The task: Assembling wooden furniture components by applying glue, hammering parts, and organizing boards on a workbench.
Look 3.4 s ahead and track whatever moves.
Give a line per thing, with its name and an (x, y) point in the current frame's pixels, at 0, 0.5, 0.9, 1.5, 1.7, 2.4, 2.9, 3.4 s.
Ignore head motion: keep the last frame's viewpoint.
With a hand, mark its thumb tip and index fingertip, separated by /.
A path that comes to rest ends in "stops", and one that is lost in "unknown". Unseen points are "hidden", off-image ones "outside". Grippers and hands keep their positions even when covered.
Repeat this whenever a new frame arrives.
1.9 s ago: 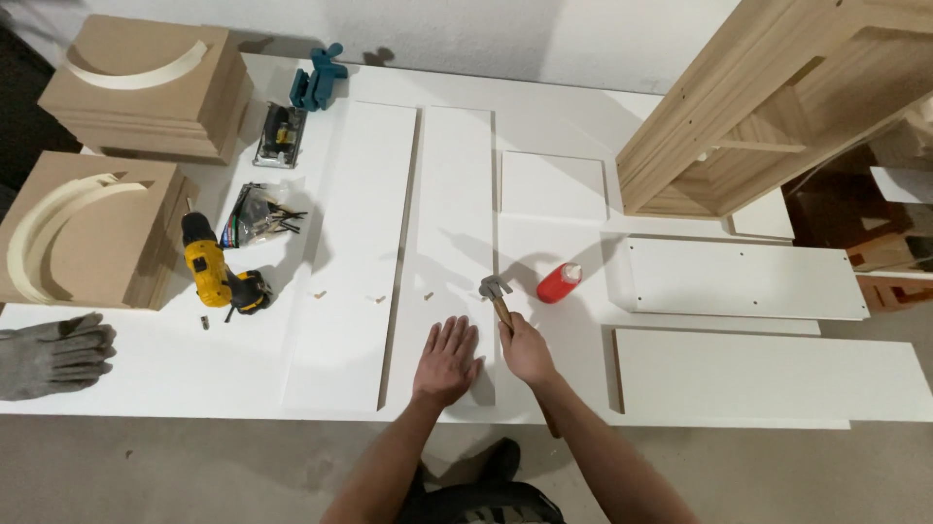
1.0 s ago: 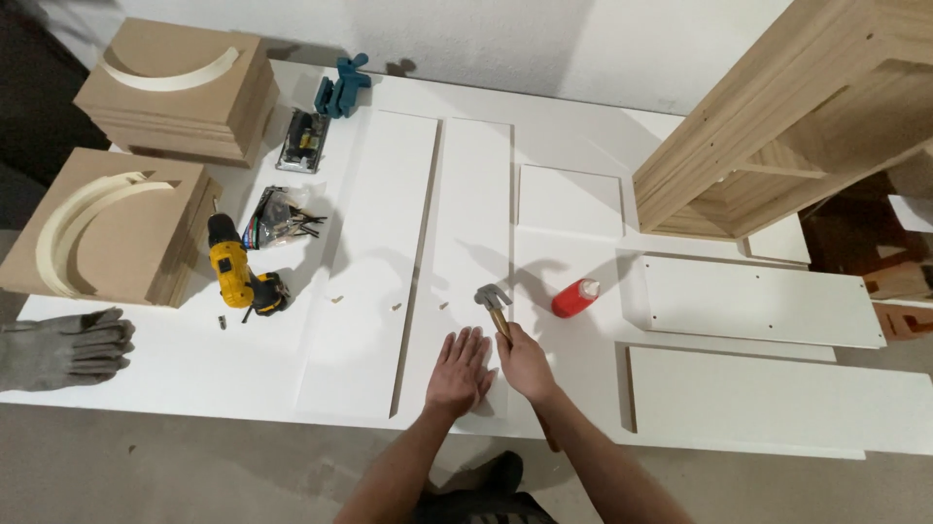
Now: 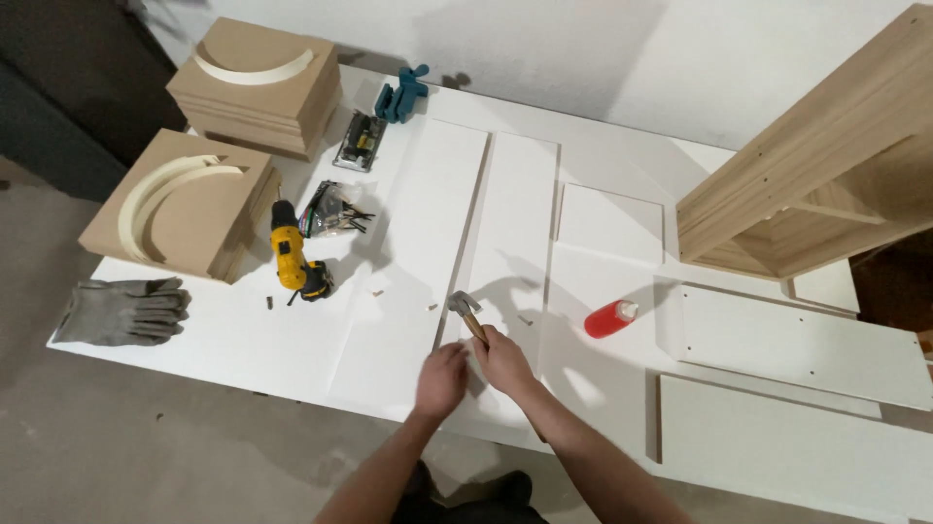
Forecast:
claw hammer with wooden handle: (493, 354) (471, 352) (464, 349) (418, 336) (417, 338) (467, 378) (556, 387) (561, 417)
left hand: (464, 368)/(465, 354) (421, 362)/(425, 344) (423, 363)/(424, 343) (428, 360)/(427, 344) (428, 359)/(428, 345) (421, 364)/(425, 344) (468, 406)/(468, 382) (465, 405)/(467, 379)
right hand: (474, 341)/(480, 336) (454, 338)/(460, 335) (446, 332)/(450, 332) (395, 318)/(402, 313) (394, 320)/(402, 316) (449, 357)/(453, 356) (547, 364)/(547, 374) (547, 389)/(548, 399)

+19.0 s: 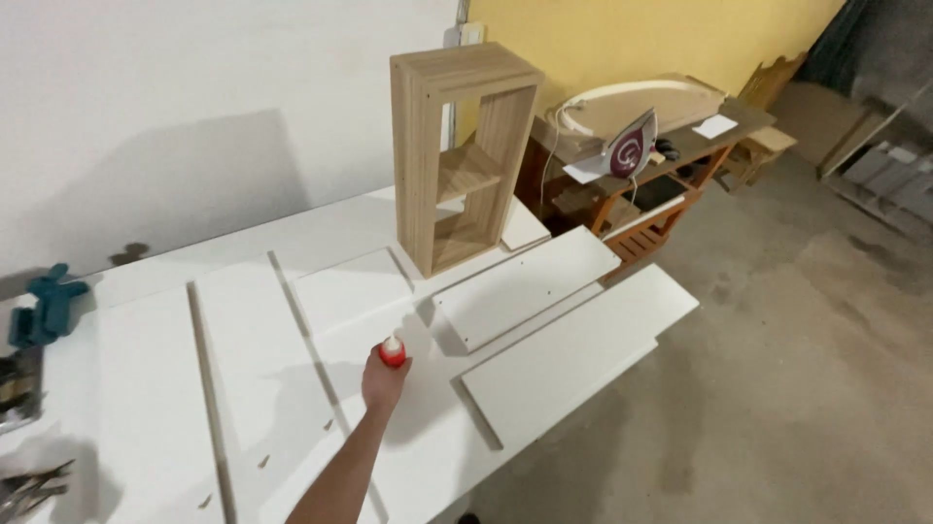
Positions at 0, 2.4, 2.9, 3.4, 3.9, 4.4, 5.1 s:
long white board with dowels: (270, 393) (270, 393) (270, 393) (270, 393) (275, 416) (270, 415) (278, 402)

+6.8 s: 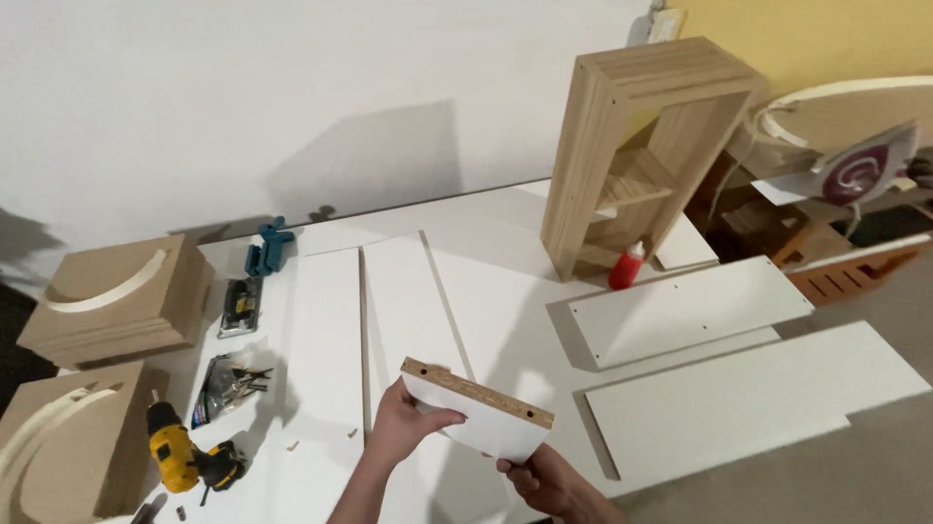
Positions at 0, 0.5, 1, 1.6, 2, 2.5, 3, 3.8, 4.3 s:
red glue bottle: (627, 266) (627, 266) (626, 264) (650, 293) (607, 340) (504, 403) (430, 472) (390, 416) (388, 419)
small white board with edge holes: (475, 415) (447, 453) (419, 490) (431, 451) (436, 456) (432, 462) (418, 467) (429, 464) (429, 462)
right hand: (510, 445)/(491, 450) (618, 331)/(601, 341) (644, 257)/(618, 260) (648, 284)/(639, 285) (584, 356)/(601, 309) (467, 438)/(489, 375) (388, 514)/(404, 437) (364, 436)/(373, 398) (361, 439)/(368, 405)

